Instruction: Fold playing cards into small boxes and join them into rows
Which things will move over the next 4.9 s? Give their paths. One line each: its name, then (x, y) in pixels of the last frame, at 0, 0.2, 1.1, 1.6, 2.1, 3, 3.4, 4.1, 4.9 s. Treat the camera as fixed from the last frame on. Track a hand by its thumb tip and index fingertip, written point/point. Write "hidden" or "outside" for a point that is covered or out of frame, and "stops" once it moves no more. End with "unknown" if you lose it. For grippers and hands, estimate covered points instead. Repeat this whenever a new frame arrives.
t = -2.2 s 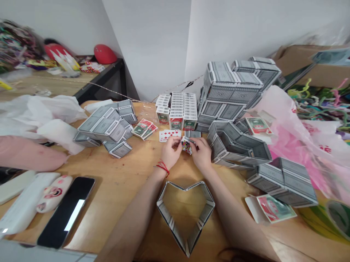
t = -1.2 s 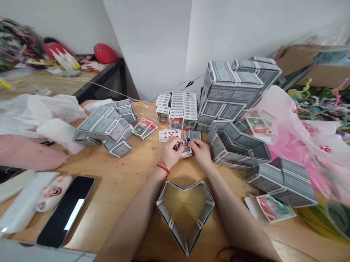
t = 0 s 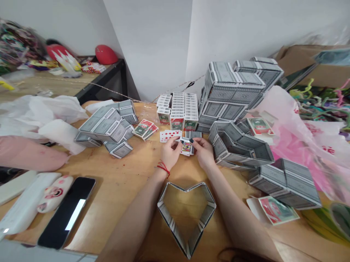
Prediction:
left hand: (181, 144)/(180, 138) (179, 143)/(180, 143) (183, 143)/(185, 140) (180, 143)/(183, 141) (183, 144)/(183, 143) (182, 145)/(184, 143) (177, 142)/(180, 141) (181, 143)/(179, 138) (179, 147)/(186, 144)
right hand: (192, 141)/(193, 140) (191, 142)/(190, 139) (188, 144)/(189, 146) (188, 147)/(186, 141) (193, 145)/(189, 144) (193, 144)/(191, 143) (189, 147)/(184, 146) (191, 143)/(190, 139) (190, 142)/(187, 144)

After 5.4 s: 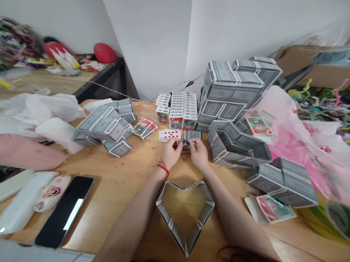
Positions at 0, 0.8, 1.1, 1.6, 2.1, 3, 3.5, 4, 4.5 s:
left hand: (182, 144)/(182, 142) (181, 144)/(182, 144) (181, 144)/(179, 144) (175, 143)/(180, 139) (179, 142)/(182, 140) (182, 146)/(182, 142) (189, 151)/(187, 146) (190, 153)/(189, 136) (187, 150)/(187, 137)
right hand: (190, 143)/(189, 143) (188, 146)/(186, 145) (188, 147)/(187, 144) (192, 146)/(188, 141) (193, 140)/(191, 140) (192, 140)/(187, 141) (192, 139)/(190, 136) (190, 145)/(192, 147) (191, 142)/(192, 143)

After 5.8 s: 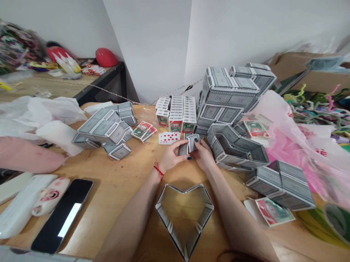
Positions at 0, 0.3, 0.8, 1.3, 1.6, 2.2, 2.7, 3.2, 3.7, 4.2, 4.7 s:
folded grey-backed playing cards: (189, 146) (190, 147) (187, 149) (188, 150) (189, 151) (182, 150) (174, 148) (175, 147) (177, 145) stops
left hand: (190, 158)/(189, 141) (172, 139)/(181, 136) (185, 153)/(186, 139) (187, 152)/(188, 141) (186, 150)/(189, 142) (180, 144)/(188, 141) (168, 139)/(176, 141) (172, 142)/(177, 139) (176, 142)/(180, 136) (178, 141)/(177, 133) (178, 141)/(177, 134)
right hand: (194, 141)/(194, 140) (193, 143)/(192, 143) (192, 146)/(190, 146) (192, 146)/(191, 146) (190, 145)/(188, 145) (185, 147)/(182, 149) (178, 154)/(181, 157) (177, 156)/(178, 148) (179, 154)/(178, 146) (182, 150)/(180, 146) (183, 150)/(180, 148)

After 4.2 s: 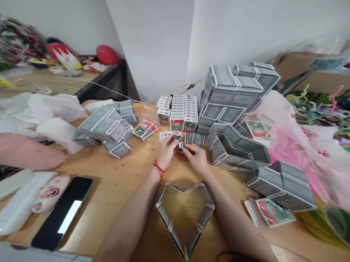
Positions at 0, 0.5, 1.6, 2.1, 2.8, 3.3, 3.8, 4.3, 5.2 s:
folded grey-backed playing cards: (179, 143) (180, 143) (179, 143) (182, 144) (182, 144) (183, 145) (184, 150) (181, 147) (182, 147)
left hand: (179, 140)/(179, 132) (179, 140)/(178, 133) (180, 141)/(179, 134) (183, 144)/(182, 137) (177, 138)/(179, 138) (180, 142)/(182, 140) (180, 143)/(183, 144) (176, 141)/(177, 139) (180, 144)/(180, 139)
right hand: (183, 150)/(180, 145) (184, 149)/(180, 147) (183, 152)/(183, 154) (185, 152)/(186, 157) (185, 151)/(182, 145) (186, 148)/(184, 148) (186, 146)/(186, 149) (180, 155)/(182, 141) (181, 155)/(184, 140)

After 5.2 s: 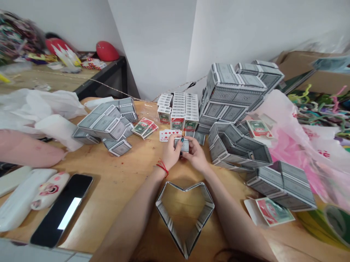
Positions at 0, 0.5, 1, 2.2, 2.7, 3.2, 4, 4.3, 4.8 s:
folded grey-backed playing cards: (183, 146) (182, 149) (186, 150) (183, 150) (189, 141) (190, 141) (186, 145) (192, 142) (190, 142)
flat red-suit playing card with grey back: (170, 135) (170, 135) (170, 135) (170, 135) (170, 135) (172, 135) (170, 136) (165, 129) (172, 137)
left hand: (181, 142)/(181, 138) (184, 145)/(182, 142) (184, 144)/(181, 152) (178, 141)/(179, 150) (172, 143)/(172, 133) (170, 142)/(170, 135) (161, 136)/(164, 133) (156, 133)/(157, 130) (163, 134)/(163, 130)
right hand: (181, 153)/(184, 139) (184, 148)/(186, 144) (190, 143)/(188, 146) (184, 147)/(182, 143) (190, 142)/(191, 140) (195, 141)/(196, 140) (191, 143)/(192, 143) (197, 140)/(198, 139) (193, 140)/(195, 139)

